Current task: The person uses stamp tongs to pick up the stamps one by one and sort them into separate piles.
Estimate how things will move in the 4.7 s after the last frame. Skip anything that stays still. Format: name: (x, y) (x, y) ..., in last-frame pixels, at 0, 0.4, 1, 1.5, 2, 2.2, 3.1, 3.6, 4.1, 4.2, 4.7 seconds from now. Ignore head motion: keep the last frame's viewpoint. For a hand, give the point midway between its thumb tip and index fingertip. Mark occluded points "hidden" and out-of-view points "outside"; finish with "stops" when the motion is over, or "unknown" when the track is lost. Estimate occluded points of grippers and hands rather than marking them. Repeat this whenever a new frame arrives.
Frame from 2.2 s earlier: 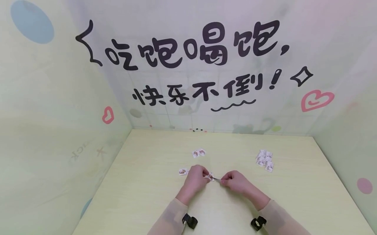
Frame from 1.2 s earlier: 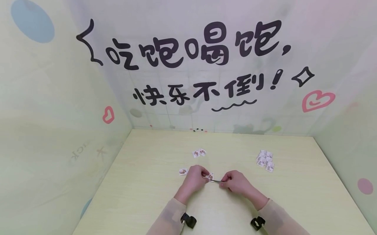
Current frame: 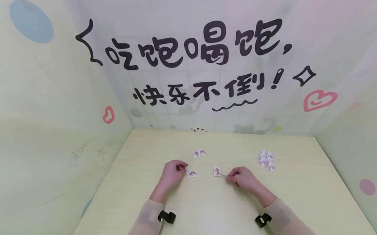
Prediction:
metal stamp tongs: (226, 176) (229, 173) (234, 167) (234, 163) (234, 163) (233, 164) (222, 173) (206, 178) (202, 178) stops
white stamp with reddish picture: (217, 171) (221, 169) (227, 161) (226, 158) stops
left hand: (181, 168) (180, 171) (186, 174) stops
right hand: (221, 178) (225, 176) (229, 170) (228, 165) (228, 165) (229, 166) (217, 177) (202, 182) (199, 181) stops

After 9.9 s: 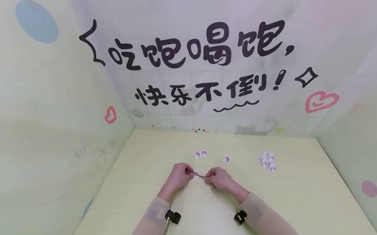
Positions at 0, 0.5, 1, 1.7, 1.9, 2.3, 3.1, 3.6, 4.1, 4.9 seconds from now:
metal stamp tongs: (202, 176) (208, 176) (210, 176) (215, 174) (216, 175) (217, 177) (217, 179) (217, 178) (220, 179) (220, 179)
white stamp with reddish picture: (196, 174) (200, 173) (202, 173) (207, 171) (209, 172) (211, 174) (208, 177) (209, 174) (212, 175) (212, 176)
left hand: (188, 174) (187, 173) (184, 170) (193, 170) (199, 171) (202, 173) (197, 174) (200, 173) (205, 175) (204, 175)
right hand: (198, 179) (203, 178) (206, 178) (209, 178) (211, 178) (212, 180) (212, 180) stops

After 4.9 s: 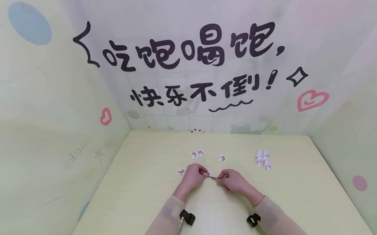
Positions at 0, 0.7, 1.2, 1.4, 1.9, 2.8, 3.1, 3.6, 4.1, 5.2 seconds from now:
metal stamp tongs: (216, 178) (216, 178) (217, 178) (216, 178) (217, 178) (219, 177) (219, 176) (221, 173) (224, 171) (229, 170)
white stamp with reddish picture: (208, 175) (208, 175) (208, 175) (208, 175) (208, 174) (210, 172) (211, 171) (213, 168) (216, 167) (222, 164)
left hand: (201, 174) (201, 174) (201, 174) (201, 174) (201, 173) (196, 171) (189, 170) (180, 170) (177, 170) (177, 171)
right hand: (211, 181) (211, 181) (211, 181) (211, 181) (211, 180) (213, 179) (214, 178) (217, 175) (219, 174) (225, 172)

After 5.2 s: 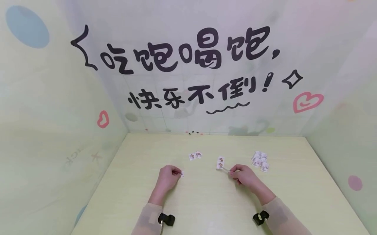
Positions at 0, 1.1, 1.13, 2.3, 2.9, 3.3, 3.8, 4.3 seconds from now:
metal stamp tongs: (227, 171) (230, 167) (230, 167) (232, 169) (226, 173) (210, 177) (195, 177) (191, 178)
right hand: (223, 173) (225, 170) (225, 170) (227, 173) (222, 176) (205, 179) (190, 180) (186, 182)

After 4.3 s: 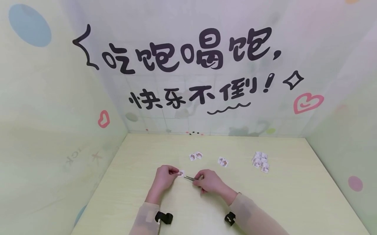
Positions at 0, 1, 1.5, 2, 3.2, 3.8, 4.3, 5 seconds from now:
metal stamp tongs: (191, 178) (188, 179) (188, 177) (194, 178) (208, 185) (208, 185) (208, 184) (219, 181)
white stamp with reddish picture: (181, 174) (181, 173) (181, 173) (184, 175) (198, 185) (198, 185) (199, 184) (210, 183)
left hand: (173, 172) (173, 172) (172, 172) (175, 171) (190, 184) (190, 183) (193, 182) (205, 183)
right hand: (187, 182) (184, 182) (184, 181) (190, 181) (206, 185) (205, 187) (206, 185) (218, 182)

